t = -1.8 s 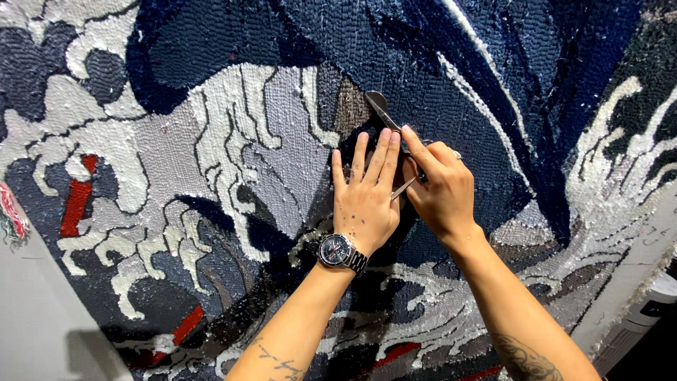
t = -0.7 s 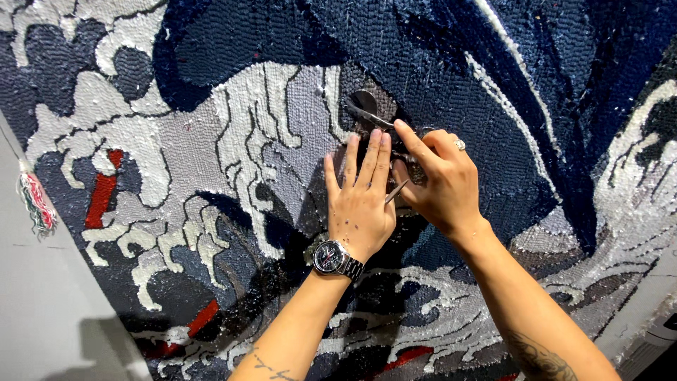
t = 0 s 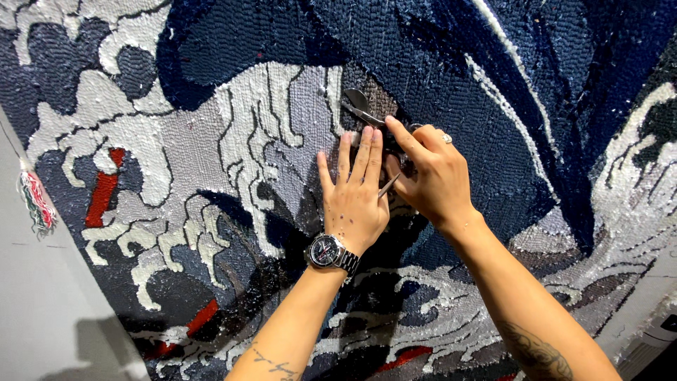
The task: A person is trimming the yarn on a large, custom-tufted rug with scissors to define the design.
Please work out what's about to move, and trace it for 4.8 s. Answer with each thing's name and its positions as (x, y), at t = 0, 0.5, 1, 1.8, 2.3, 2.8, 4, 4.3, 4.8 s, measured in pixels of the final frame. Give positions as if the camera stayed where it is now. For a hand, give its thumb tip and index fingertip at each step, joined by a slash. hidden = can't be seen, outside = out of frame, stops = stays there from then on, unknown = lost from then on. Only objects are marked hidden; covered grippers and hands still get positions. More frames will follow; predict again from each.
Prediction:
duckbill scissors with black handles: (381, 125) (373, 122) (376, 147) (377, 149) (387, 146) (381, 162) (387, 166) (395, 173) (388, 259)
thin pointed metal tool: (388, 185) (386, 182) (386, 207) (391, 209) (398, 206) (390, 221) (390, 246) (390, 252) hidden
left hand: (375, 188)/(379, 133) (372, 185)/(375, 130) (375, 211)/(376, 157) (377, 210)/(379, 158) (383, 208)/(389, 155) (378, 224)/(380, 171) unknown
right hand: (392, 158)/(390, 122) (392, 155)/(384, 121) (390, 178)/(383, 146) (397, 179)/(385, 152) (405, 178)/(395, 150) (396, 193)/(390, 162) (403, 197)/(395, 168) (408, 202)/(404, 169) (420, 269)/(403, 240)

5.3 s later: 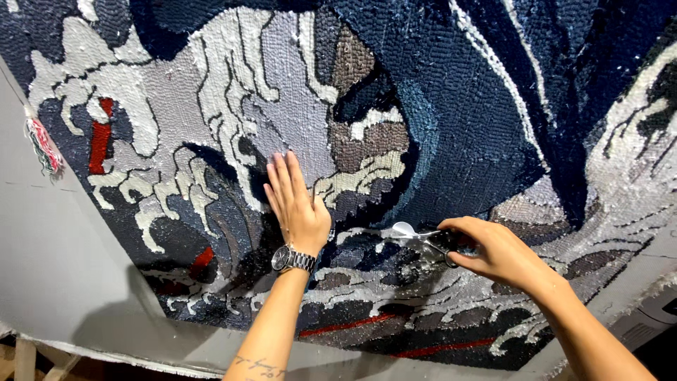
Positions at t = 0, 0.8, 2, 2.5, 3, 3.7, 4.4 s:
duckbill scissors with black handles: (423, 237) (407, 232) (259, 97) (252, 78) (254, 76) (233, 81) (230, 81)
thin pointed metal tool: hidden (344, 242) (205, 134) (220, 160) (225, 168) (227, 171) hidden
left hand: (312, 200)/(294, 155) (336, 247)/(349, 204) (200, 135)/(183, 75) (213, 161)/(212, 111) (217, 170)/(216, 122) (218, 174)/(218, 127) unknown
right hand: (450, 256)/(438, 226) (429, 260)/(422, 228) (281, 130)/(267, 102) (275, 105)/(259, 87) (280, 104)/(262, 84) (259, 107)/(241, 83) (258, 105)/(240, 87)

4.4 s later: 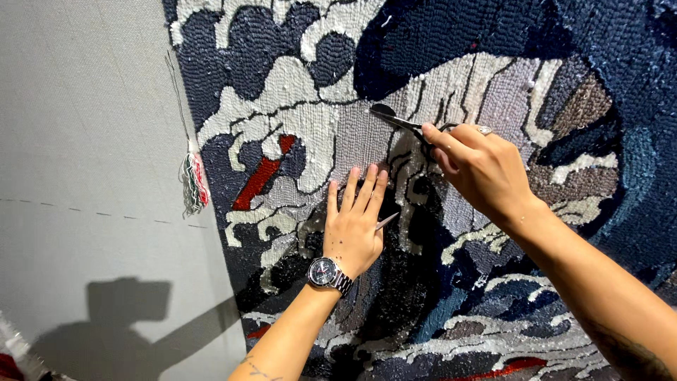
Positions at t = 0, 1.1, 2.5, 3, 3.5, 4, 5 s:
duckbill scissors with black handles: (411, 126) (400, 117) (405, 109) (395, 108) (388, 93) (384, 91) (382, 110)
right hand: (441, 152)/(424, 133) (424, 143)/(411, 126) (422, 144)/(417, 114) (420, 138)/(408, 115) (415, 123)/(399, 105) (414, 120)/(396, 99) (412, 131)/(397, 118)

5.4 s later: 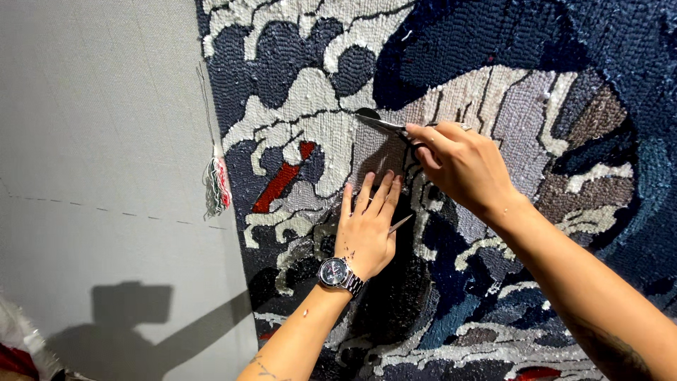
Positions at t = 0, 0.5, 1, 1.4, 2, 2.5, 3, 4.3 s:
duckbill scissors with black handles: (396, 129) (396, 133) (392, 135) (388, 143) (384, 146) (377, 151) (365, 161) (352, 162)
thin pointed metal tool: (400, 223) (399, 224) (400, 223) (400, 224) (400, 225) (397, 233) (395, 243) (389, 251)
left hand: (388, 227)/(398, 180) (387, 228)/(397, 182) (389, 227)/(399, 183) (388, 226)/(398, 185) (389, 229)/(396, 188) (386, 235)/(395, 195) (383, 244)/(393, 205) (380, 250)/(386, 215)
right hand: (422, 151)/(408, 135) (418, 155)/(408, 142) (412, 161)/(405, 139) (411, 169)/(402, 143) (409, 167)/(397, 150) (402, 172)/(389, 154) (390, 177)/(376, 162) (375, 184)/(363, 160)

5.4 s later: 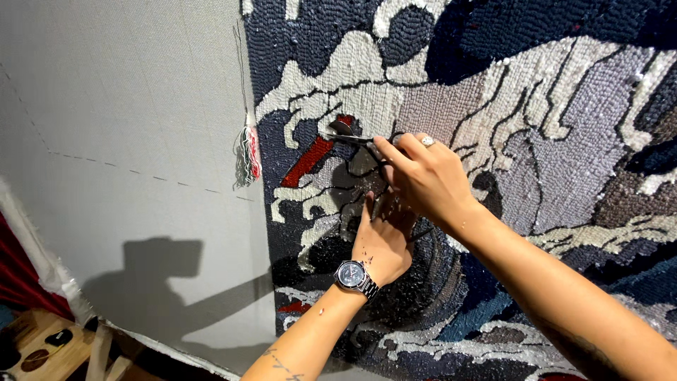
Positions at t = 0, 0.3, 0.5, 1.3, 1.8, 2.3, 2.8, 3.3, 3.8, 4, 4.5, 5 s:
duckbill scissors with black handles: (366, 141) (365, 139) (369, 139) (359, 126) (341, 103) (318, 106) (312, 119) (306, 126) (298, 133) (295, 133) (297, 149) (312, 158)
thin pointed metal tool: hidden hidden hidden (418, 237) (379, 223) (345, 210) (323, 214) (268, 170) (268, 170) (267, 167) (262, 171) (269, 183)
left hand: (406, 241)/(411, 211) (408, 244)/(407, 221) (404, 243)/(401, 228) (407, 242)/(413, 215) (384, 237)/(385, 218) (338, 212)/(336, 183) (316, 216)/(317, 172) (267, 177)/(247, 132) (262, 180)/(247, 133) (265, 178)/(248, 132) (259, 179)/(246, 132) (262, 182)/(261, 140)
right hand: (390, 168)/(379, 144) (390, 162)/(380, 144) (398, 159)/(383, 142) (387, 151)/(373, 133) (371, 131)/(354, 108) (346, 131)/(331, 106) (342, 134)/(331, 126) (333, 148)/(321, 130) (326, 146)/(314, 138) (323, 141)/(314, 137) (323, 154)/(314, 151) (338, 176)/(324, 156)

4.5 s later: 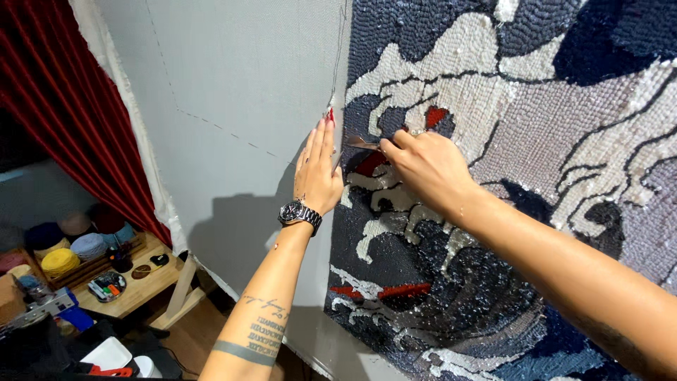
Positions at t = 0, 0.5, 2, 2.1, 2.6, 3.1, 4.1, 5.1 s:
duckbill scissors with black handles: (376, 147) (389, 158) (384, 180) (384, 183) (381, 190) (383, 190) (358, 220) (373, 195)
thin pointed metal tool: (337, 162) (341, 176) (338, 183) stops
left hand: (334, 170)/(330, 122) (335, 173)/(342, 132) (330, 183)/(342, 140) stops
right hand: (401, 156)/(393, 151) (413, 183)/(402, 159) (401, 203)/(397, 187) (406, 206)/(396, 192) (397, 212)/(390, 195) (402, 216)/(394, 198) (373, 244)/(379, 215) (388, 221)/(381, 202)

